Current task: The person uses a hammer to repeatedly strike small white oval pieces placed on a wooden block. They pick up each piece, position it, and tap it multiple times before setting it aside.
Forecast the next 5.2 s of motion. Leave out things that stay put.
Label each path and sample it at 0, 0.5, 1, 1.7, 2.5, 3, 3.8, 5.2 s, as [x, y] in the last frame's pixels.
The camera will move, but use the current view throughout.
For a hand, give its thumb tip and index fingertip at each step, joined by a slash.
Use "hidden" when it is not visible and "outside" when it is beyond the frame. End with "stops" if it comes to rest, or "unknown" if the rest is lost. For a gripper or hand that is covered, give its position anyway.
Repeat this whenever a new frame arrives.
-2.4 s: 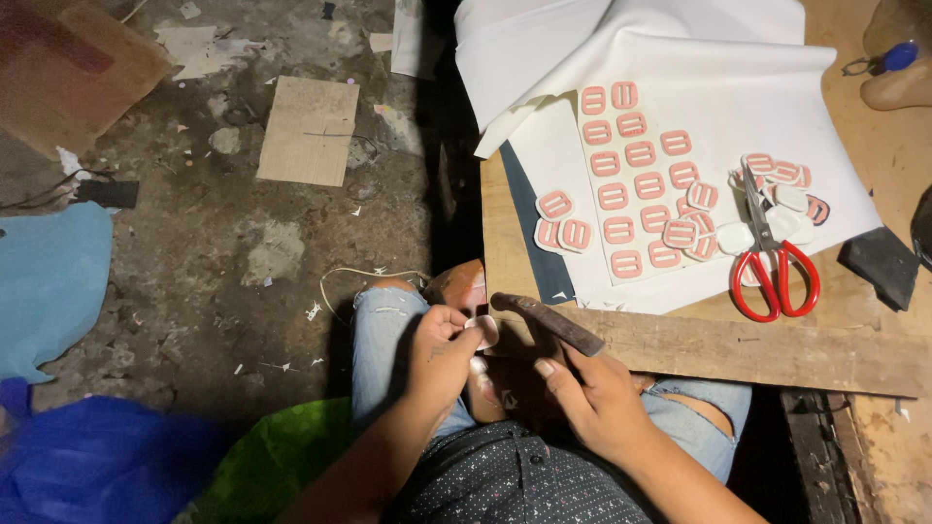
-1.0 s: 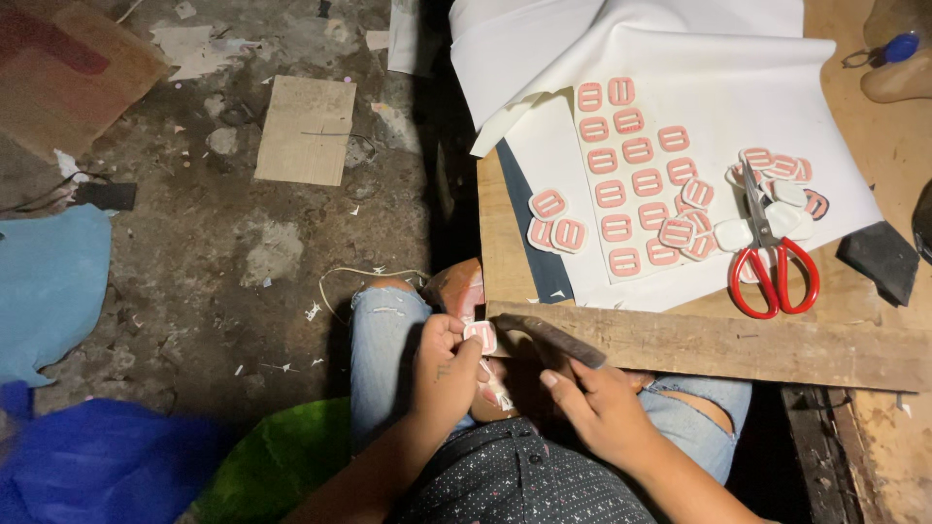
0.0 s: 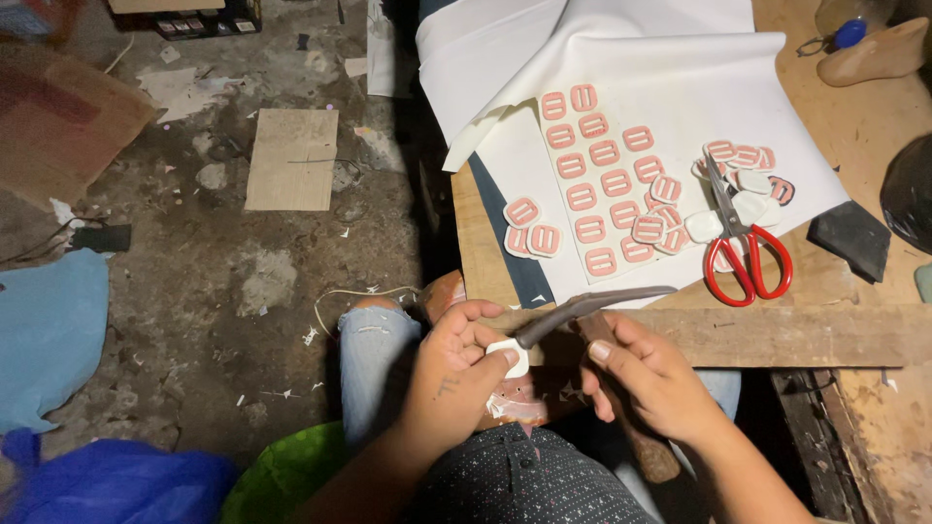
red-handled scissors: [735, 231] [735, 231] [735, 231] [735, 231] [722, 226] [749, 177] [811, 216] [811, 216]
white oval piece with pink buckle: [507, 358] [497, 326] [497, 314] [554, 341] hidden hidden [736, 224] [726, 170]
white oval piece with pink buckle: [521, 213] [521, 213] [521, 213] [521, 213] [521, 213] [521, 213] [521, 213] [616, 248]
left hand: [509, 354]/[497, 313] [496, 318]/[500, 310] [474, 304]/[493, 299] [536, 339]/[544, 328] [525, 311]/[523, 301] [520, 315]/[519, 304] [520, 315]/[520, 304] [528, 310]/[526, 300]
right hand: [608, 342]/[585, 328] [614, 328]/[597, 319] [586, 365]/[587, 336] [564, 359]/[564, 317] [706, 231]/[734, 220] [735, 173]/[761, 164] [705, 238]/[727, 224] [609, 265]/[629, 231]

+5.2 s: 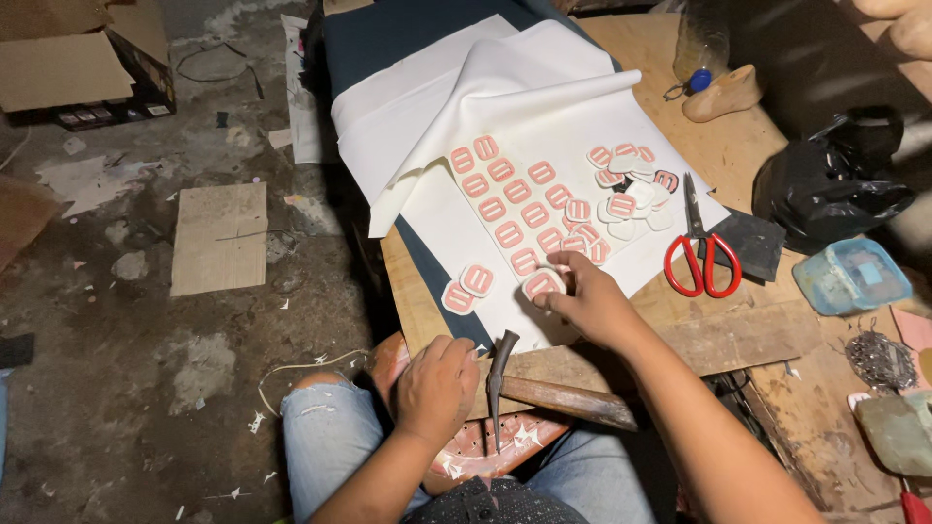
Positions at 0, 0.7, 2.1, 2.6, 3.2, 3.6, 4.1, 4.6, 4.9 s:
white oval piece with pink buckle: [543, 287] [483, 411] [486, 417] [488, 413] [489, 422] [490, 418] [490, 416] [489, 431] [425, 392]
left hand: [472, 358]/[470, 349] [471, 403]/[463, 364] [487, 418]/[490, 402] [486, 419]/[497, 408] [488, 426]/[495, 410] [487, 419]/[481, 377] [491, 426]/[497, 417] [491, 439]/[500, 429] [421, 402]/[430, 381]
right hand: [542, 302]/[554, 267] [491, 409]/[486, 401] [503, 409]/[499, 402] [521, 397]/[516, 407] [520, 408]/[510, 403] [518, 405]/[509, 396] [511, 400]/[505, 400] [511, 402]/[503, 410] [559, 424]/[554, 371]

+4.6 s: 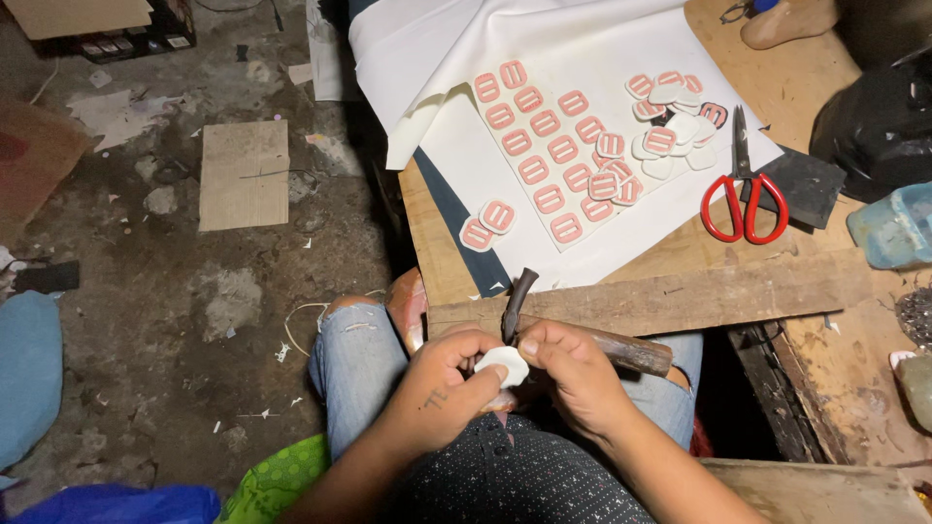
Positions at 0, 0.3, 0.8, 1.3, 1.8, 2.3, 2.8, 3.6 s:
wooden-handled hammer: [580, 341] [564, 334] [576, 338] [503, 266] [438, 241] [445, 242] [442, 253] [440, 253]
white oval piece with pink buckle: [501, 365] [440, 325] [441, 332] [443, 321] stops
left hand: [503, 374]/[512, 365] [435, 336]/[445, 317] [442, 332]/[435, 312] [440, 316]/[440, 306] [442, 315]/[437, 303] [443, 314]/[437, 302] [436, 318]/[434, 309] [439, 316]/[440, 311]
right hand: [526, 342]/[517, 349] [573, 367]/[572, 313] [633, 389]/[632, 339] [506, 315]/[522, 289] [465, 296]/[485, 267] [469, 302]/[486, 271] [461, 309]/[486, 285] [464, 308]/[485, 287]

